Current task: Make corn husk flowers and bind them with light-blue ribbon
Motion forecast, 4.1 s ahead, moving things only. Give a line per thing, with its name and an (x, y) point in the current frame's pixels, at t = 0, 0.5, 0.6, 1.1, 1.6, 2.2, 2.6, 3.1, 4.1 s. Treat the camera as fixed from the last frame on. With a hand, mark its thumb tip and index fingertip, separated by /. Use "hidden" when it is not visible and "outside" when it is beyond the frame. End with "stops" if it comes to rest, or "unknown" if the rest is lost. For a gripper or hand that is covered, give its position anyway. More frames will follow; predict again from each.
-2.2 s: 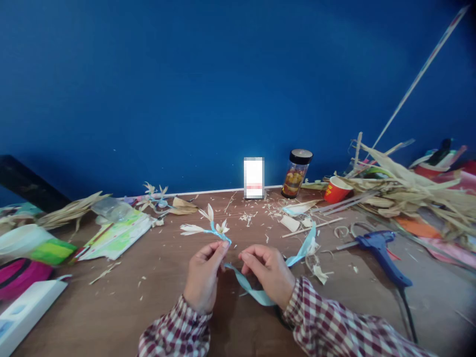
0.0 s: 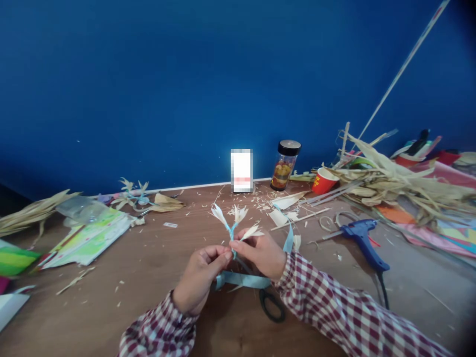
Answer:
light-blue ribbon: (249, 282) (249, 279) (249, 280) (248, 279) (244, 273) (241, 274) (243, 277) (241, 268) (247, 270)
left hand: (232, 252)/(233, 260) (234, 255)/(231, 267) (234, 257)/(231, 269) (235, 268)/(231, 275) (228, 258)/(229, 250) (235, 256)/(232, 256) (237, 258)/(236, 265) (214, 241)/(217, 241) (236, 255)/(238, 264)
right hand: (232, 243)/(234, 244) (233, 244)/(235, 252) (233, 245)/(234, 253) (233, 258)/(232, 256) (234, 242)/(236, 243) (231, 244)/(235, 246) (232, 247)/(233, 248) (234, 240)/(238, 247) (231, 245)/(236, 253)

